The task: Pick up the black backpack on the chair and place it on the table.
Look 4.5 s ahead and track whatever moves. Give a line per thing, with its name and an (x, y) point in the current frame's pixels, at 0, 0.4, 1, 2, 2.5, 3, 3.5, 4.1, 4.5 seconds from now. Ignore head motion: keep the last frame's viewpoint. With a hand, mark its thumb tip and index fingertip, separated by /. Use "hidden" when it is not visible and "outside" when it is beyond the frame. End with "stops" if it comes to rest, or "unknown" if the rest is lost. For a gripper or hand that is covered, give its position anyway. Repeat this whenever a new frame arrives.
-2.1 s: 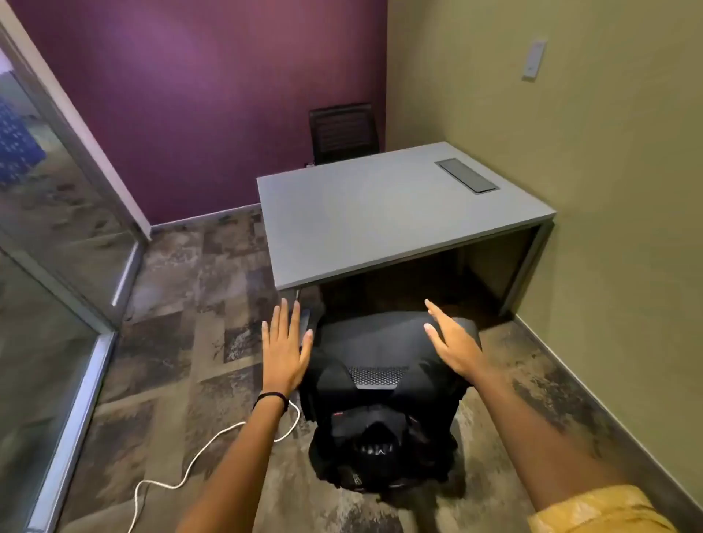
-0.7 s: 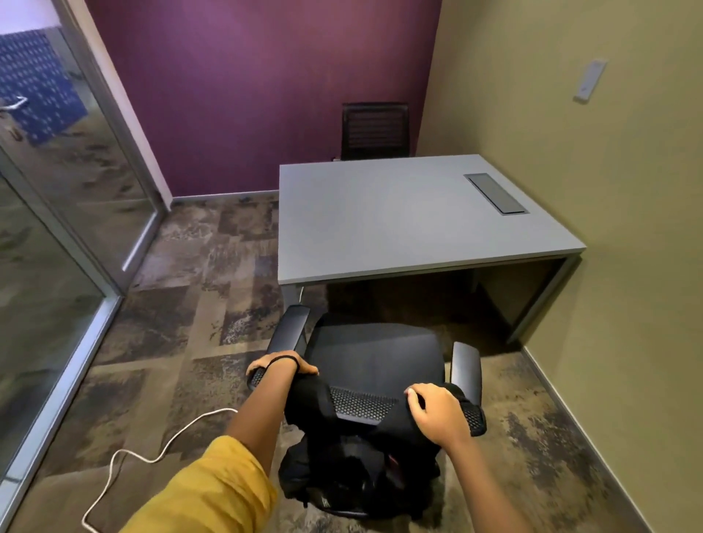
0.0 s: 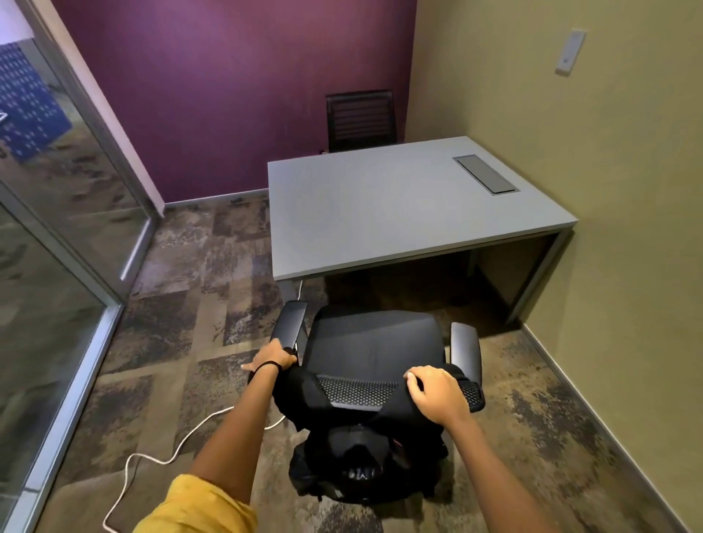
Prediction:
black backpack: (367, 455) (370, 455) (373, 455) (392, 467) (405, 489) (406, 493) (396, 481) (385, 483) (381, 506)
left hand: (296, 360)/(280, 351) (315, 366)/(282, 359) (303, 362)/(284, 351) (267, 375)/(256, 383) (301, 398)/(293, 393) (361, 433)/(349, 422) (375, 473)/(359, 426) (365, 442)/(371, 428) (383, 448)/(386, 444)
right hand: (410, 374)/(406, 378) (404, 377)/(401, 378) (404, 374)/(401, 377) (414, 373)/(423, 392) (418, 375)/(414, 383) (420, 374)/(417, 380) (408, 382)/(414, 383) (430, 369)/(429, 369) (466, 377)/(468, 369)

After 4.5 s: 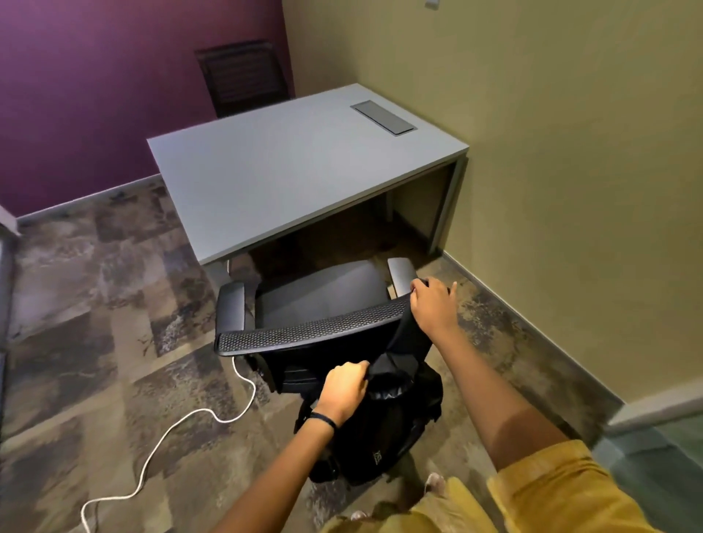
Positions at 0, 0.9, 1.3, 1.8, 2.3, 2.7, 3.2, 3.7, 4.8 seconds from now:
black backpack: (376, 420) (462, 379) (518, 334) (559, 255) (527, 180) (493, 118) (472, 85) (457, 50) (430, 88)
left hand: (364, 375)/(364, 371) (463, 326)/(463, 325) (509, 285)/(504, 288) (544, 204)/(539, 205) (514, 124)/(511, 124) (478, 66)/(477, 63) (452, 22)/(451, 17) outside (412, 88)/(383, 84)
right hand: (418, 291)/(417, 284) (500, 353)/(491, 317) (547, 297)/(533, 272) (575, 220)/(576, 204) (543, 145)/(547, 132) (513, 77)/(512, 73) (487, 22)/(490, 24) outside/(465, 1) (426, 55)/(418, 43)

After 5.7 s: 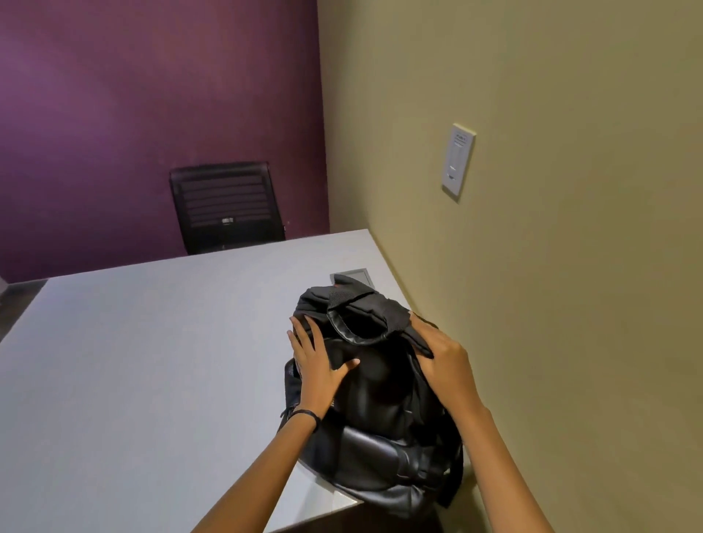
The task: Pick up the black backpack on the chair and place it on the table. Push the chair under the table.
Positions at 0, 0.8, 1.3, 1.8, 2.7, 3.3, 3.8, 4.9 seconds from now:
black backpack: (376, 396) (398, 384) (405, 388) (415, 374) (410, 363) (414, 352) (394, 361) (394, 361)
left hand: (362, 358)/(313, 316) (408, 370)/(373, 314) (429, 378)/(395, 317) (434, 357)/(411, 304) (472, 394)/(466, 347) (453, 451)/(448, 413) outside unknown
right hand: (414, 351)/(410, 318) (453, 355)/(462, 316) (468, 352)/(476, 315) (467, 333)/(482, 296) (481, 337)/(483, 307) (485, 399)/(480, 376) outside outside

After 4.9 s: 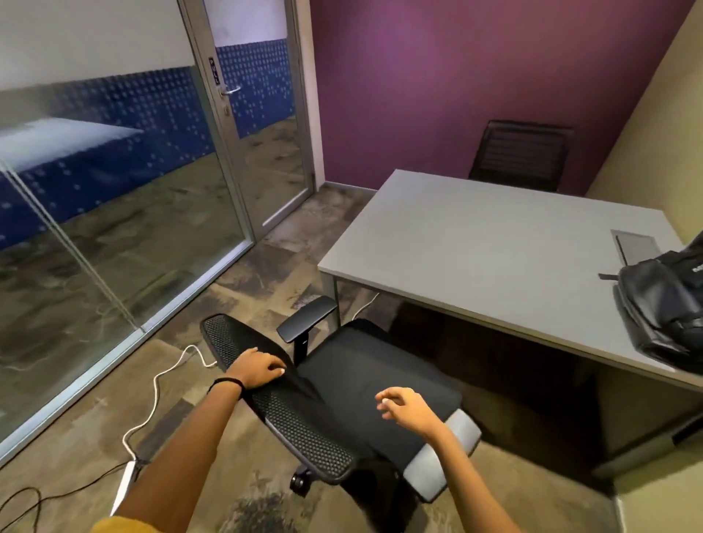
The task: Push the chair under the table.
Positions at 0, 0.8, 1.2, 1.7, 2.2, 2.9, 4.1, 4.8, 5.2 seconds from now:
black mesh office chair with armrests: (346, 401) (305, 382) (308, 359) (288, 365) (253, 358) (220, 356) (246, 336) (246, 343) (232, 346)
left hand: (283, 368)/(286, 367) (257, 339)/(256, 343) (261, 338)/(262, 341) (255, 343)/(260, 345) (247, 331)/(247, 342) (220, 345)/(236, 349) (247, 328)/(264, 332) (242, 335)/(258, 346) (233, 341)/(247, 353)
right hand: (387, 404)/(377, 403) (265, 394)/(277, 382) (276, 381)/(275, 380) (294, 381)/(288, 393) (321, 400)/(309, 424) (307, 422)/(288, 446) (329, 412)/(313, 420) (329, 410)/(318, 427) (313, 412)/(294, 431)

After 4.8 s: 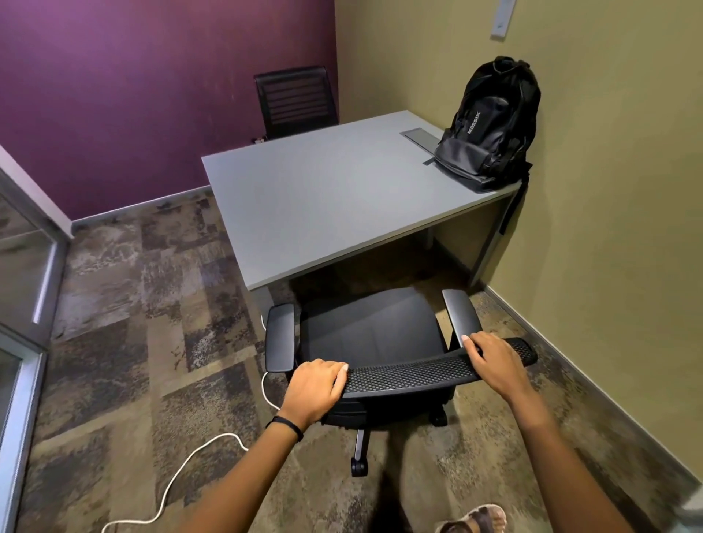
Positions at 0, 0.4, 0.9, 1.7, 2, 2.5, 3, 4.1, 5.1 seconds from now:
black mesh office chair with armrests: (379, 357) (382, 365) (381, 357) (412, 328) (426, 315) (437, 298) (435, 258) (442, 237) (466, 226)
left hand: (347, 365)/(348, 367) (356, 373)/(352, 381) (351, 358)/(346, 366) (367, 323)/(354, 337) (370, 309)/(355, 327) (376, 292)/(369, 304) (383, 254)/(379, 261) (416, 226)/(404, 252) (428, 226)/(417, 244)
right hand: (465, 339)/(471, 356) (463, 349)/(473, 371) (462, 342)/(467, 360) (472, 315)/(475, 328) (468, 307)/(467, 311) (471, 283)/(469, 287) (467, 244)/(465, 249) (479, 217)/(480, 223) (486, 202)/(485, 211)

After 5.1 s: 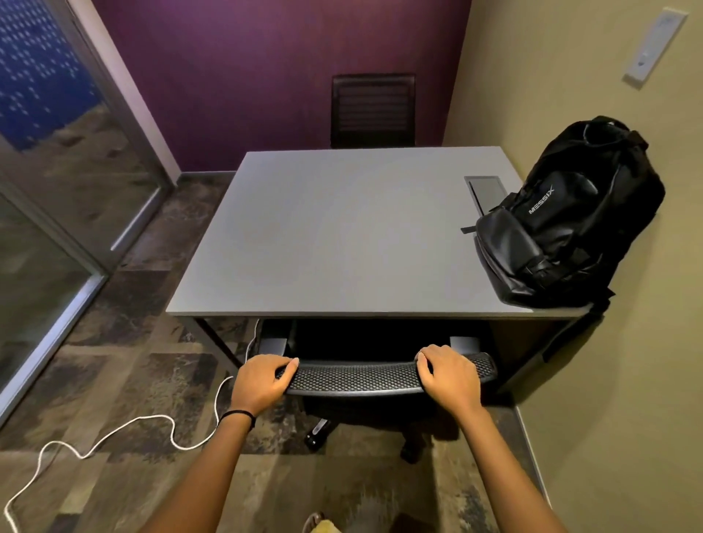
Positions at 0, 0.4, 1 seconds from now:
black mesh office chair with armrests: (368, 377) (368, 352) (370, 321)
left hand: (296, 358)/(294, 368) (302, 329)/(301, 339) (318, 299)/(314, 317)
right hand: (421, 353)/(421, 361) (419, 330)/(419, 340) (428, 300)/(428, 308)

